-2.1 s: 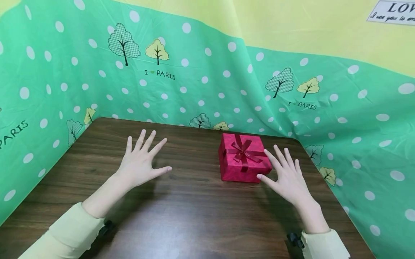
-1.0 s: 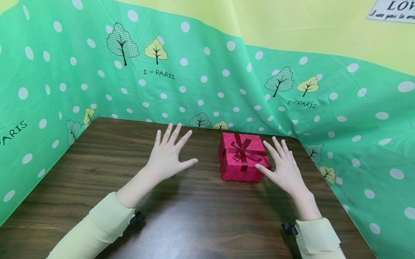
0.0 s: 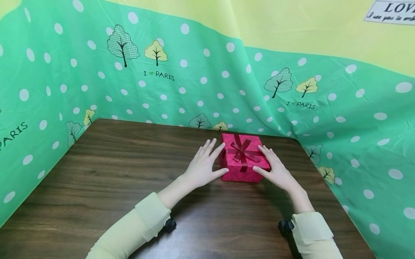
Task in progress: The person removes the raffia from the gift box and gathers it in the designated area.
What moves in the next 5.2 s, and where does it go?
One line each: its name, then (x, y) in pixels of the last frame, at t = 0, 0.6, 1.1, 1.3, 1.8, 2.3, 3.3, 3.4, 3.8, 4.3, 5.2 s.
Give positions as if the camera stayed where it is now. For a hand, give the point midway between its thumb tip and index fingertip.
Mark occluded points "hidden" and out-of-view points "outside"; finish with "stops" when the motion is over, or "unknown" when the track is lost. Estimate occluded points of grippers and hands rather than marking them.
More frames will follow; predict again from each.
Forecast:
red gift box lid with bow: (244, 152) (244, 152) (244, 152) (243, 151) (242, 150) (243, 149) (245, 144) (245, 142) (246, 137) (249, 132) (266, 126)
left hand: (233, 157) (238, 156) (238, 157) (237, 156) (236, 155) (236, 154) (237, 145) (236, 143) (234, 135) (234, 130) (241, 125)
right hand: (264, 157) (265, 159) (266, 159) (265, 159) (265, 159) (264, 157) (267, 152) (268, 151) (272, 147) (280, 148) (299, 142)

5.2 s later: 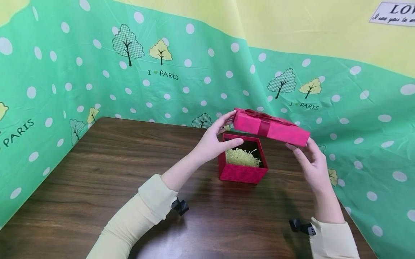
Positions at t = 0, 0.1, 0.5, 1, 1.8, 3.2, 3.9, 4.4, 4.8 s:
red gift box lid with bow: (270, 127) (274, 127) (278, 126) (279, 129) (279, 141) (290, 162) (297, 173) (298, 179) (297, 183)
left hand: (246, 125) (247, 125) (250, 127) (251, 129) (256, 137) (275, 161) (281, 174) (284, 181) (283, 185)
right hand: (303, 142) (305, 142) (306, 142) (314, 141) (325, 144) (332, 156) (334, 166) (333, 174) (330, 177)

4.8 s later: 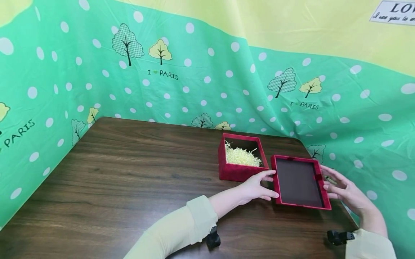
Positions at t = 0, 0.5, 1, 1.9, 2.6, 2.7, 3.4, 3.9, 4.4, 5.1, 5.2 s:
red gift box lid with bow: (300, 182) (296, 188) (294, 189) (287, 190) stops
left hand: (285, 184) (283, 189) (280, 188) (278, 188) (272, 180) (271, 177) (259, 155) (259, 150) (256, 146) stops
right hand: (331, 176) (323, 180) (317, 182) (317, 177) (311, 167) (310, 165) (293, 157) (282, 155) (274, 155) (268, 157) (268, 157)

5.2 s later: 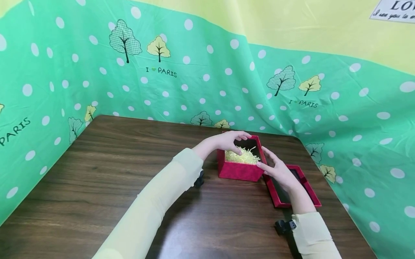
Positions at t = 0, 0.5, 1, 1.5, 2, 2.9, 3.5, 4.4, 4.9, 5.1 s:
bunch of pale yellow raffia: (242, 156) (242, 156) (242, 156) (244, 157) (244, 156) (246, 152) (250, 145) (249, 135) (243, 130) (240, 129)
left hand: (253, 146) (252, 151) (251, 153) (246, 156) (245, 155) (249, 148) (252, 138) (251, 125) (246, 119) (242, 118)

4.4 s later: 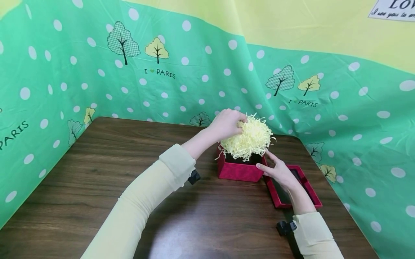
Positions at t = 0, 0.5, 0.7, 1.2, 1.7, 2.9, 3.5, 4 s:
bunch of pale yellow raffia: (246, 138) (241, 133) (237, 132) (220, 132) (200, 132) (161, 141) (161, 152) (161, 153)
left hand: (250, 126) (244, 120) (240, 119) (224, 119) (203, 119) (164, 129) (166, 141) (165, 142)

